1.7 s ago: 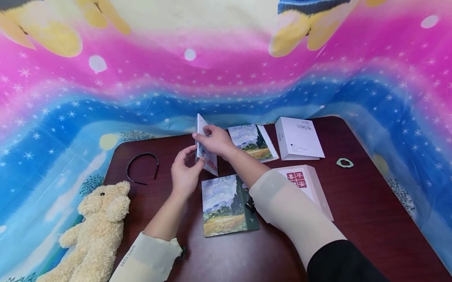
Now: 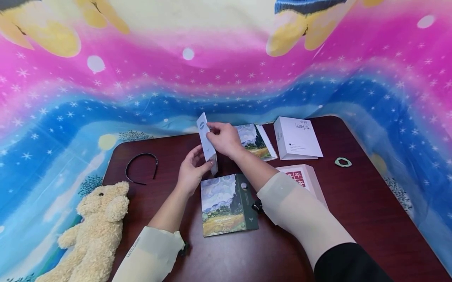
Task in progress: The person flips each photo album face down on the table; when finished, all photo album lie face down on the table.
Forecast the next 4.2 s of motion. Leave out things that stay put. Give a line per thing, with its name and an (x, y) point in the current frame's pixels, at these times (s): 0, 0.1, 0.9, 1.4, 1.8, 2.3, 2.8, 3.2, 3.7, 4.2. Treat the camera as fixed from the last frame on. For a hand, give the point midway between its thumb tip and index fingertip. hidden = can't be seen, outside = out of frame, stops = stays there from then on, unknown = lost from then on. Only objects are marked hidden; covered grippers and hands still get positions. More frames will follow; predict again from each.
white and blue photo album with tent illustration: (208, 144) (208, 144) (207, 146) (206, 148) (204, 150) (201, 152) stops
left hand: (210, 153) (211, 154) (205, 160) (198, 163) (195, 165) (192, 165) (187, 162) (188, 162) (189, 161) (196, 158)
right hand: (209, 127) (210, 127) (219, 131) (222, 136) (222, 140) (220, 145) (216, 151) (216, 153) (218, 151) (227, 147)

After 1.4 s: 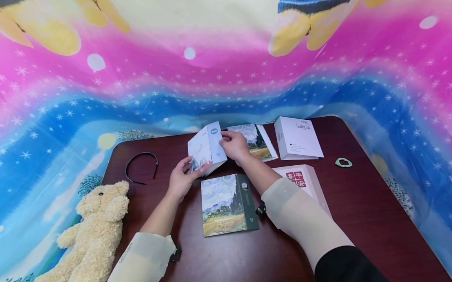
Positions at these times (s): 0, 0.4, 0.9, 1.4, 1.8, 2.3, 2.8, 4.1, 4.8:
white and blue photo album with tent illustration: (207, 148) (205, 150) (202, 152) (199, 152) stops
left hand: (199, 163) (195, 165) (192, 165) (188, 162) (188, 162) (190, 161) (197, 158) (221, 154) (236, 154)
right hand: (223, 136) (223, 140) (220, 145) (216, 151) (217, 152) (219, 151) (227, 147) (259, 141) (264, 143)

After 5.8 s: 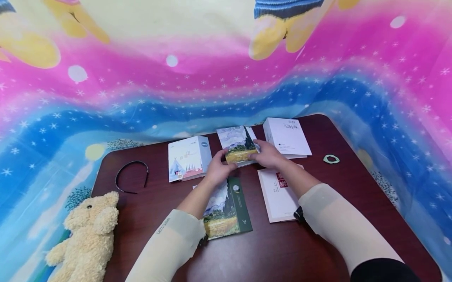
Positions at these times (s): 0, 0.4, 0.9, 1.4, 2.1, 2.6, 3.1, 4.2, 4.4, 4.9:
green photo album with landscape painting cover: (237, 146) (236, 145) (235, 141) (230, 140) (225, 141) (225, 140) (226, 139) (234, 138) (235, 138) (238, 138)
left hand: (235, 156) (233, 153) (231, 150) (227, 148) (225, 147) (227, 145) (230, 144) (235, 149) (237, 153) (237, 159)
right hand: (253, 148) (250, 148) (245, 148) (239, 147) (236, 149) (236, 146) (231, 135) (241, 133) (243, 133) (249, 135)

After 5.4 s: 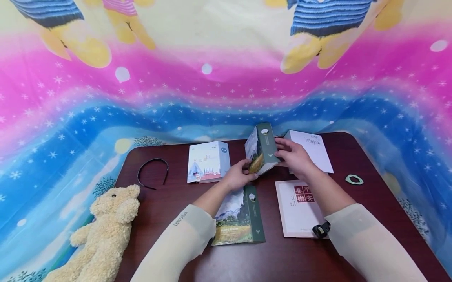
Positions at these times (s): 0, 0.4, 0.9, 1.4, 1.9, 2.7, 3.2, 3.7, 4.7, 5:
green photo album with landscape painting cover: (261, 149) (261, 150) (259, 152) (257, 154) (255, 155) stops
left hand: (257, 168) (257, 168) (254, 169) (251, 170) (249, 169) (247, 168) (246, 168) (251, 165) (268, 163) (275, 161)
right hand: (277, 146) (279, 149) (279, 152) (277, 155) (277, 158) (273, 159) (273, 160) (273, 161) (288, 157) (297, 156)

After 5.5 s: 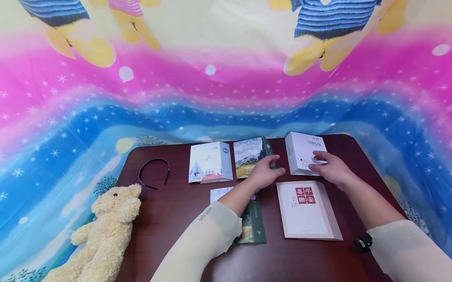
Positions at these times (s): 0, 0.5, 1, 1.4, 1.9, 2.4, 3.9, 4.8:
left hand: (285, 163) (294, 163) (297, 162) (301, 164) (302, 166) (304, 162) (303, 154) (308, 154)
right hand: (315, 159) (326, 159) (332, 160) (331, 161) (328, 162) (326, 162) (313, 154) (315, 145)

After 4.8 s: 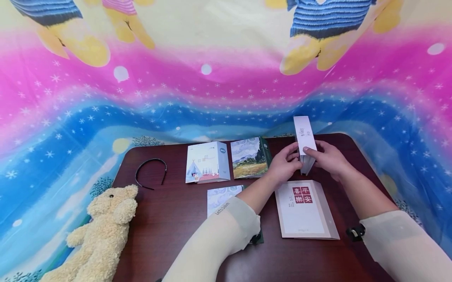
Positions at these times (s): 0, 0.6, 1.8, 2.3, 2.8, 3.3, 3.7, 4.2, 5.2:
white photo album with black lettering: (306, 144) (305, 145) (312, 146) (314, 147) (315, 148) (312, 150) (307, 151) (302, 154) (297, 154)
left hand: (304, 153) (307, 154) (308, 168) (307, 169) (305, 168) (303, 168) (299, 169) (296, 169) (290, 168)
right hand: (312, 145) (314, 144) (329, 145) (335, 148) (338, 151) (336, 153) (331, 155) (325, 160) (322, 156)

